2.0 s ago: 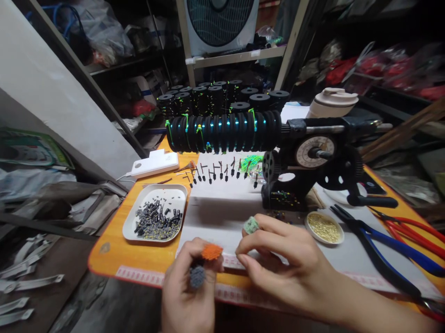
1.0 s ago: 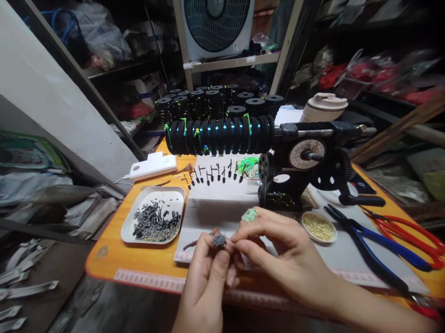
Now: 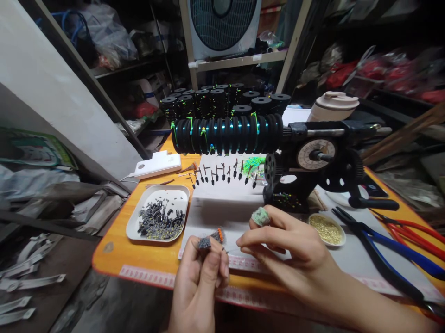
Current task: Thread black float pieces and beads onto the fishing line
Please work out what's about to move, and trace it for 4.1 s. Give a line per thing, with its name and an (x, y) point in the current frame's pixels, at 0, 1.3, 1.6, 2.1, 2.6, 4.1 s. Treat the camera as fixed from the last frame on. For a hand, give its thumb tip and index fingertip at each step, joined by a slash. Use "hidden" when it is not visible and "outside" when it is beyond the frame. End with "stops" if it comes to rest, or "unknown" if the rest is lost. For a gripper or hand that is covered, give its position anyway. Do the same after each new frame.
dark grey bead bundle: (204, 245) (142, 202) (163, 198) (179, 213) (194, 236) (194, 242)
pale green bead bundle: (261, 217) (254, 237) (256, 235) (263, 227) stops
left hand: (218, 246)/(217, 264) (144, 203)/(157, 202) (172, 203)/(166, 208) (201, 217)/(201, 220) (232, 245)/(224, 247) (237, 248)/(227, 250)
right hand: (252, 240)/(238, 249) (246, 263)/(235, 275) (246, 257)/(236, 269) (250, 252)/(252, 265) (258, 264)/(264, 274) (258, 265)/(265, 275)

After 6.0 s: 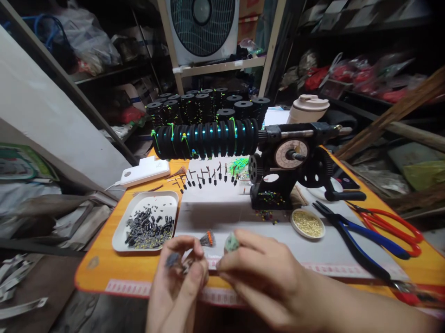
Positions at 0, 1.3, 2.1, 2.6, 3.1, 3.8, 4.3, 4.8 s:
orange bead bundle on wires: (208, 240) (208, 240) (208, 240) (208, 240) (214, 234) (196, 239) (195, 244) (196, 251)
dark grey bead bundle: (173, 260) (190, 250) (181, 263) (188, 231) (198, 248) (184, 250) (182, 254) (184, 267)
pale green bead bundle: (232, 242) (236, 226) (235, 232) (242, 217) (242, 216) (244, 217) (244, 219) (243, 222)
left hand: (206, 258)/(196, 248) (205, 254)/(205, 279) (198, 253)/(198, 263) (194, 244)/(194, 242) (218, 236)/(212, 246) (213, 242)/(211, 246) (209, 247)/(209, 251) (210, 248)/(206, 253)
right hand: (230, 273)/(220, 281) (233, 250)/(221, 259) (232, 262)/(227, 273) (234, 245)/(231, 255) (229, 238)/(222, 243) (232, 238)/(226, 245) (235, 240)/(226, 245) (233, 243)/(225, 252)

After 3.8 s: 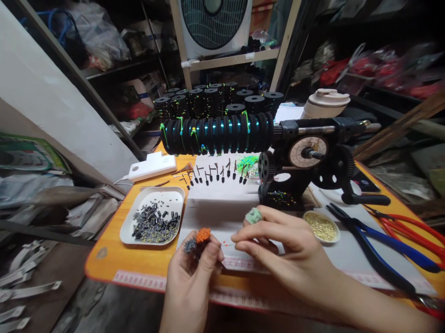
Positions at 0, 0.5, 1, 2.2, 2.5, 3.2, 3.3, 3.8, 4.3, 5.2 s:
orange bead bundle on wires: (203, 236) (201, 241) (203, 248) (220, 242) stops
dark grey bead bundle: (190, 246) (188, 250) (190, 263) (203, 244) (225, 244) (189, 265) (191, 270) (194, 271) (209, 268) (217, 244)
pale green bead bundle: (253, 216) (253, 218) (252, 221) (258, 217) (251, 218) (246, 225) (244, 228) (245, 226) (248, 225) (255, 216)
left hand: (220, 240)/(217, 244) (216, 245)/(215, 248) (217, 246)/(212, 250) (204, 245)/(211, 245) (231, 245)/(231, 247) (201, 253)/(203, 265) (203, 259)/(206, 266) (206, 258)/(206, 263) (219, 260)/(223, 268) (234, 250)/(231, 256)
right hand: (241, 237)/(233, 244) (244, 239)/(233, 243) (241, 242)/(232, 251) (237, 243)/(235, 252) (235, 240)/(227, 247) (238, 249)/(230, 257) (236, 250)/(229, 260) (237, 251)/(230, 261) (235, 247)/(227, 258) (239, 244)/(234, 255)

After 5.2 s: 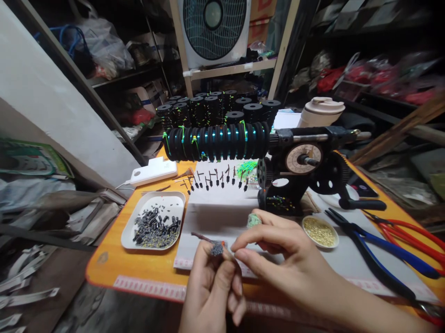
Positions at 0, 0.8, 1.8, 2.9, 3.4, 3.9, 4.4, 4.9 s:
dark grey bead bundle: (217, 249) (197, 255) (202, 262) hidden hidden hidden (183, 232) (188, 243)
pale green bead bundle: (254, 221) (252, 226) (250, 228) (249, 229) (245, 233) (239, 239) (250, 231) (261, 237)
black float piece: hidden hidden hidden hidden hidden hidden (209, 249) (216, 258)
left hand: (233, 254)/(231, 261) (210, 253)/(213, 270) (209, 257)/(216, 278) unknown
right hand: (238, 249)/(233, 259) (239, 251)/(233, 261) (236, 253)/(228, 262) (251, 258)/(229, 254) (245, 274)/(229, 261) (238, 261)/(228, 276) (245, 254)/(245, 276) (249, 268)/(245, 283)

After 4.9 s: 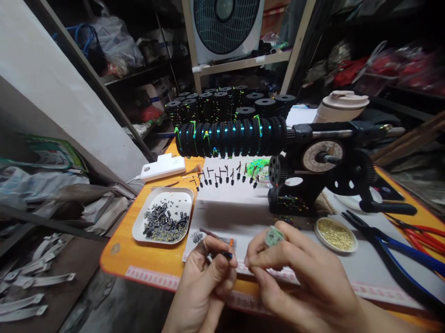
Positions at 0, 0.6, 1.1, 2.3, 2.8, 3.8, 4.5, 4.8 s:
dark grey bead bundle: (198, 239) (192, 253) (191, 252) (199, 258) (192, 260) hidden (209, 242) (205, 253)
pale green bead bundle: (274, 237) (277, 235) (275, 239) (261, 250) (260, 238) (310, 189) (260, 230) (261, 224)
black float piece: (227, 255) (228, 261) (233, 265) hidden (240, 264) (257, 208) (256, 185) (256, 185)
left hand: (228, 253)/(225, 252) (237, 263)/(227, 256) (239, 263)/(230, 265) (240, 265)/(235, 270) (230, 259)/(227, 251) unknown
right hand: (261, 267)/(258, 282) (267, 262)/(258, 279) (266, 265)/(257, 280) (249, 291)/(232, 259) (255, 263)/(239, 264) (280, 212)/(256, 202) (259, 255)/(257, 270) (258, 251)/(259, 266)

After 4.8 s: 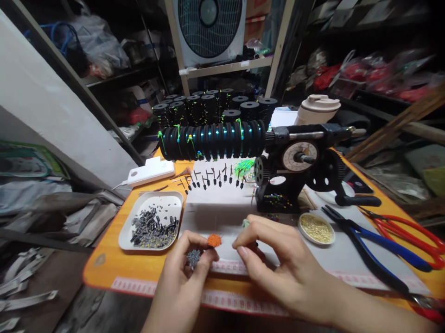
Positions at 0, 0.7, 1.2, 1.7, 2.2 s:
orange bead bundle on wires: (214, 240) (223, 239) stops
dark grey bead bundle: (193, 257) (210, 247) (223, 252) (198, 256) (208, 252)
pale green bead bundle: (246, 224) (243, 223) (245, 226) (239, 235) (240, 236)
left hand: (211, 243)/(211, 250) (224, 251)/(228, 260) (231, 254)/(232, 258) (209, 254)/(205, 278) (223, 255)/(217, 270)
right hand: (243, 250)/(245, 265) (236, 249)/(229, 260) (236, 248)/(229, 256) (234, 255)/(228, 267) (234, 253)/(234, 270)

